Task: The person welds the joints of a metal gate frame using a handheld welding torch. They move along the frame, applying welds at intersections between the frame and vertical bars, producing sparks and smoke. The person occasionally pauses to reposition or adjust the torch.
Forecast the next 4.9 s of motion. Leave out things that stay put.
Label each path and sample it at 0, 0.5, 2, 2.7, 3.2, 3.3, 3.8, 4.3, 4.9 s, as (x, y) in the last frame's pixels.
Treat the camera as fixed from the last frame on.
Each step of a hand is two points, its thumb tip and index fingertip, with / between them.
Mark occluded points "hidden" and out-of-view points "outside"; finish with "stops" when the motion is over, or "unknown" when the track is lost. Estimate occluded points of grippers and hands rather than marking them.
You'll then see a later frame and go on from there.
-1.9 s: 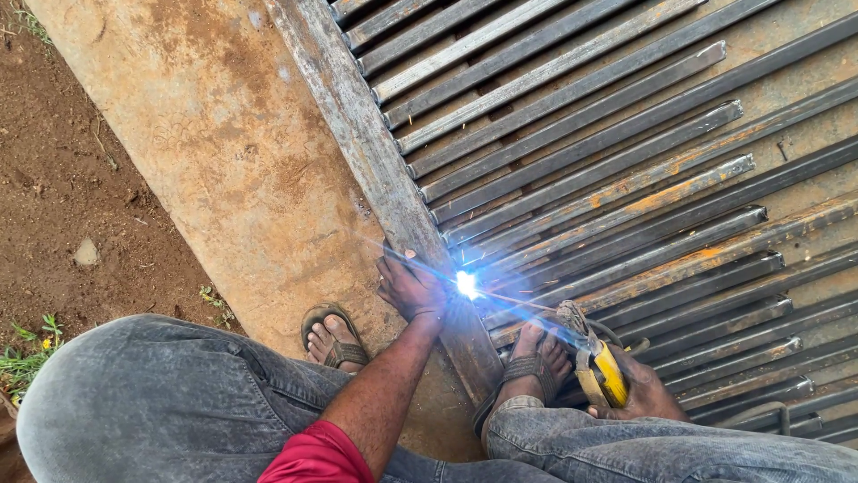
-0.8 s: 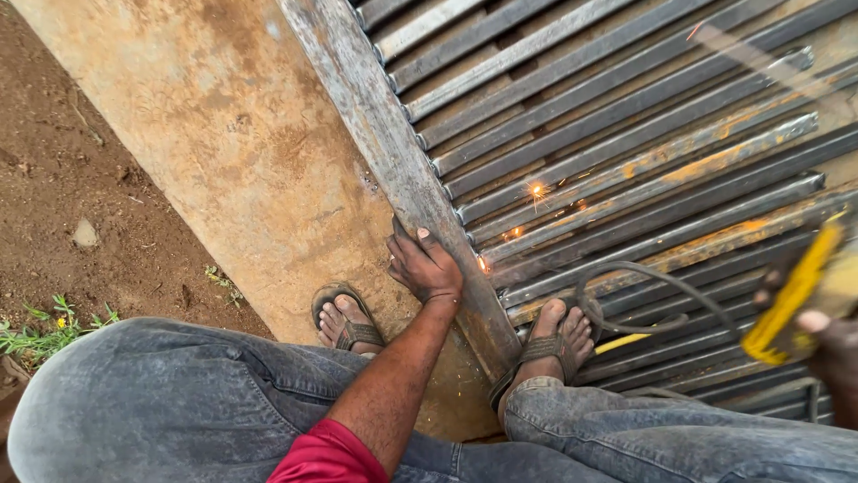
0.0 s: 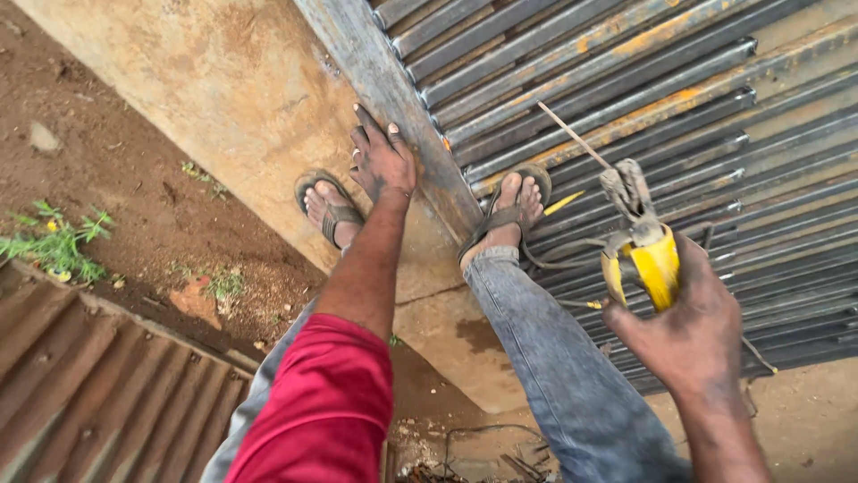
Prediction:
yellow welding torch (electrode holder with rod and cable): (643, 248) (759, 467) outside (560, 261) (530, 233) (528, 243) (536, 247) (541, 253) (543, 259)
left hand: (391, 128)/(352, 110) (318, 339)/(276, 309) (461, 378)/(448, 356) (457, 230)/(443, 233) (457, 229)/(439, 229) (458, 232)/(436, 229) (463, 236)/(446, 237) (467, 235)/(443, 240) (469, 241)/(444, 245)
right hand: (613, 300)/(678, 232) (795, 461)/(753, 435) outside (542, 302)/(572, 254) (515, 274)/(540, 228) (514, 279)/(535, 234) (527, 278)/(547, 228) (526, 285)/(545, 234) (524, 294)/(550, 238)

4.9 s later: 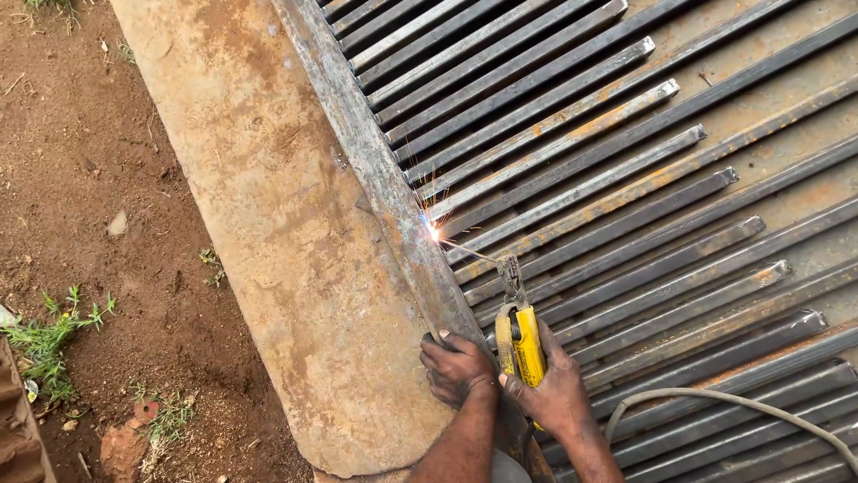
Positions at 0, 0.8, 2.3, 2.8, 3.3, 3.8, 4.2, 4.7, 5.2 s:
yellow welding torch (electrode holder with rod and cable): (520, 334) (518, 339) (522, 361) (529, 357) stops
right hand: (492, 376)/(532, 314) (490, 380)/(529, 323) (492, 404)/(536, 341) (504, 399)/(542, 340) (510, 397)/(545, 343) (509, 398)/(547, 342) (510, 398)/(547, 340) (503, 401)/(550, 341) (501, 400)/(546, 337)

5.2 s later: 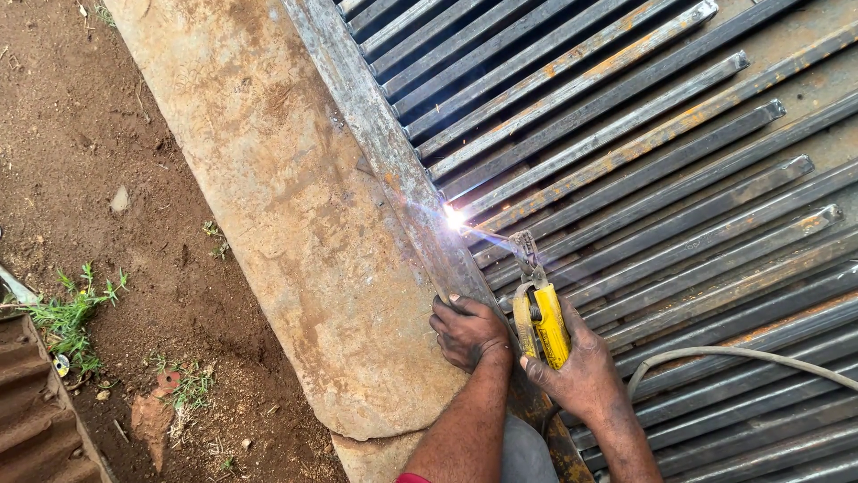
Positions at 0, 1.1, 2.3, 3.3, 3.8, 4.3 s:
yellow welding torch (electrode holder with rod and cable): (542, 317) (552, 335) (551, 339) (548, 341) (552, 359) (553, 358)
right hand: (513, 360)/(558, 295) (531, 372)/(565, 317) (527, 379)/(563, 322) (532, 384)/(558, 327) (528, 400)/(565, 343) (530, 400)/(567, 340)

